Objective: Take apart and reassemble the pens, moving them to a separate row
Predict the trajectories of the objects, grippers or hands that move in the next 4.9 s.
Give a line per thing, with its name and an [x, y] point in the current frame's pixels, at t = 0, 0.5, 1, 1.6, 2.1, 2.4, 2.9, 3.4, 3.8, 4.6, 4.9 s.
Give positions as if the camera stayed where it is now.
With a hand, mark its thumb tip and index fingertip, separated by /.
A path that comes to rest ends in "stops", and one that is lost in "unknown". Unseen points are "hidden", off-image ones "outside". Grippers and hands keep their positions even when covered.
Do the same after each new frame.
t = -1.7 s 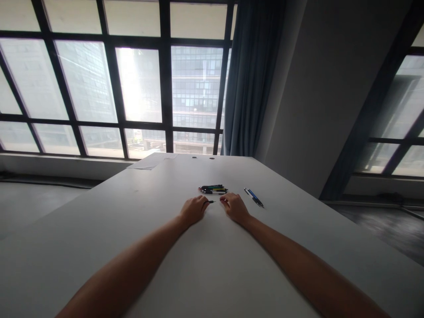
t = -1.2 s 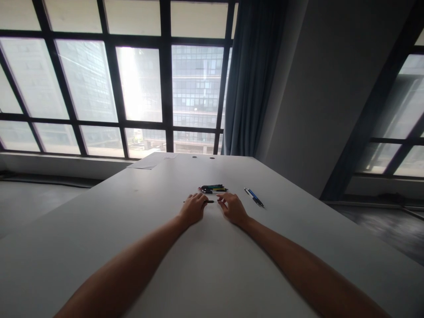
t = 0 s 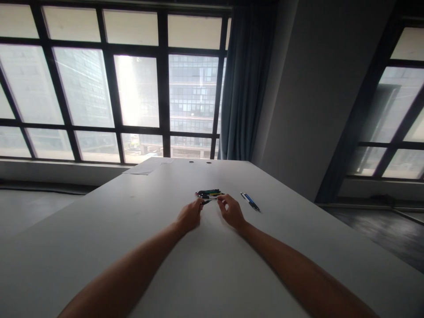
green pen with black grip: [204, 202] [205, 205] [204, 207] [204, 208] [203, 208] [202, 208] [197, 207] [197, 208] [197, 209] [194, 203] [198, 204]
left hand: [201, 207]/[204, 204] [202, 207]/[204, 206] [201, 208]/[203, 208] [201, 209]/[203, 209] [202, 209]/[204, 209] [201, 209]/[203, 208] [206, 207]/[195, 210] [207, 207]/[195, 212] [207, 209]/[196, 212] [195, 207]/[193, 204] [194, 207]/[198, 200]
right hand: [219, 201]/[217, 199] [216, 205]/[215, 204] [226, 203]/[223, 203] [225, 203]/[222, 202] [214, 210]/[212, 206] [216, 208]/[214, 208] [219, 207]/[218, 208] [223, 204]/[221, 205] [222, 204]/[221, 206] [222, 206]/[222, 208] [221, 209]/[222, 211]

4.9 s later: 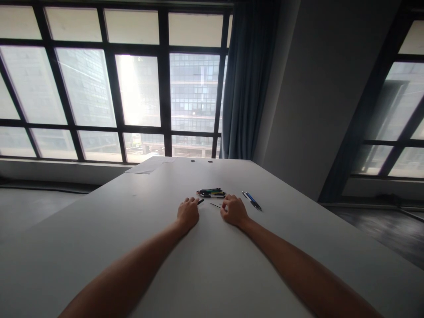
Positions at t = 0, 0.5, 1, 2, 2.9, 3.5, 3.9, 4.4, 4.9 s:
left hand: [196, 206]/[200, 199] [200, 202]/[197, 194] [198, 205]/[199, 205] [202, 204]/[202, 204] [205, 206]/[205, 205] stops
right hand: [223, 208]/[224, 210] [230, 197]/[229, 199] [221, 208]/[220, 209] [224, 202]/[222, 204] [222, 204]/[222, 206] [218, 204]/[216, 206] [216, 204]/[214, 207] [214, 205]/[212, 198] [225, 202]/[224, 204]

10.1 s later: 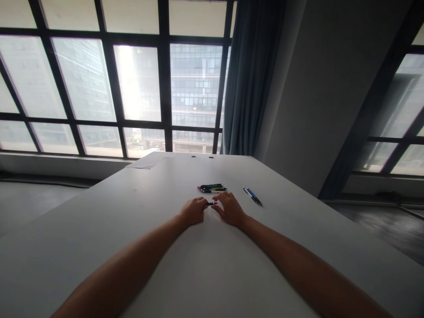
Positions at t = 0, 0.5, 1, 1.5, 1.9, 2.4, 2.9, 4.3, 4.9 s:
green pen with black grip: [208, 204] [208, 204] [210, 204] [211, 200] [226, 201] [226, 201] [226, 202] [233, 198] [219, 205]
left hand: [206, 206]/[208, 208] [206, 206]/[208, 208] [207, 207]/[211, 207] [210, 203]/[211, 200] [207, 200]/[206, 201] [206, 201]/[205, 205] [207, 202]/[205, 207] [207, 203]/[205, 208] [220, 222]/[225, 213]
right hand: [213, 204]/[213, 203] [213, 204]/[214, 205] [215, 202]/[216, 208] [215, 203]/[209, 196] [212, 208]/[222, 207] [211, 209]/[221, 208] [210, 207]/[220, 208] [222, 203]/[224, 204] [217, 200]/[217, 187]

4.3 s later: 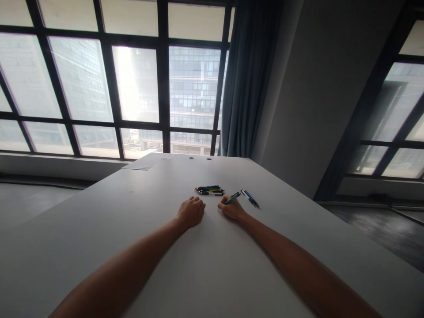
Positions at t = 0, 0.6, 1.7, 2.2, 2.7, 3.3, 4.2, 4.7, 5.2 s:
green pen with black grip: [231, 200] [216, 207] [229, 187] [257, 190] [254, 197] stops
left hand: [204, 204]/[203, 209] [217, 225]/[223, 215] [212, 212]/[216, 194] [210, 212]/[212, 208] [209, 211]/[210, 212] [209, 211]/[210, 213] [208, 211]/[210, 211] [207, 206]/[208, 203] [207, 205]/[208, 201]
right hand: [220, 205]/[222, 206] [214, 202]/[215, 189] [230, 189]/[231, 188] [259, 198]/[261, 198] [256, 197]/[260, 199] [216, 195]/[214, 193] [220, 197]/[218, 196] [212, 198]/[212, 200] [220, 199]/[218, 198]

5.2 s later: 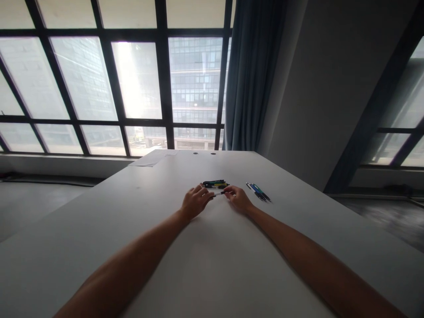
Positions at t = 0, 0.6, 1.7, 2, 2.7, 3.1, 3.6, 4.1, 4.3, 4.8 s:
white pen with black grip: [216, 194] [214, 195] [216, 195] [216, 196] [215, 192] [210, 193] [207, 196] [208, 198] stops
left hand: [212, 199]/[214, 195] [209, 193]/[203, 193] [210, 197]/[210, 196] [208, 197]/[209, 197] [208, 194]/[207, 193] [202, 193]/[204, 192] [210, 199]/[213, 196] [207, 201]/[212, 199] stops
right hand: [225, 193]/[224, 192] [222, 198]/[219, 196] [223, 195]/[224, 192] [222, 196]/[224, 195] [223, 193]/[220, 192] [224, 193]/[221, 192] [218, 194]/[216, 197] [216, 197]/[219, 206] [215, 197]/[220, 207] [216, 201]/[218, 204]

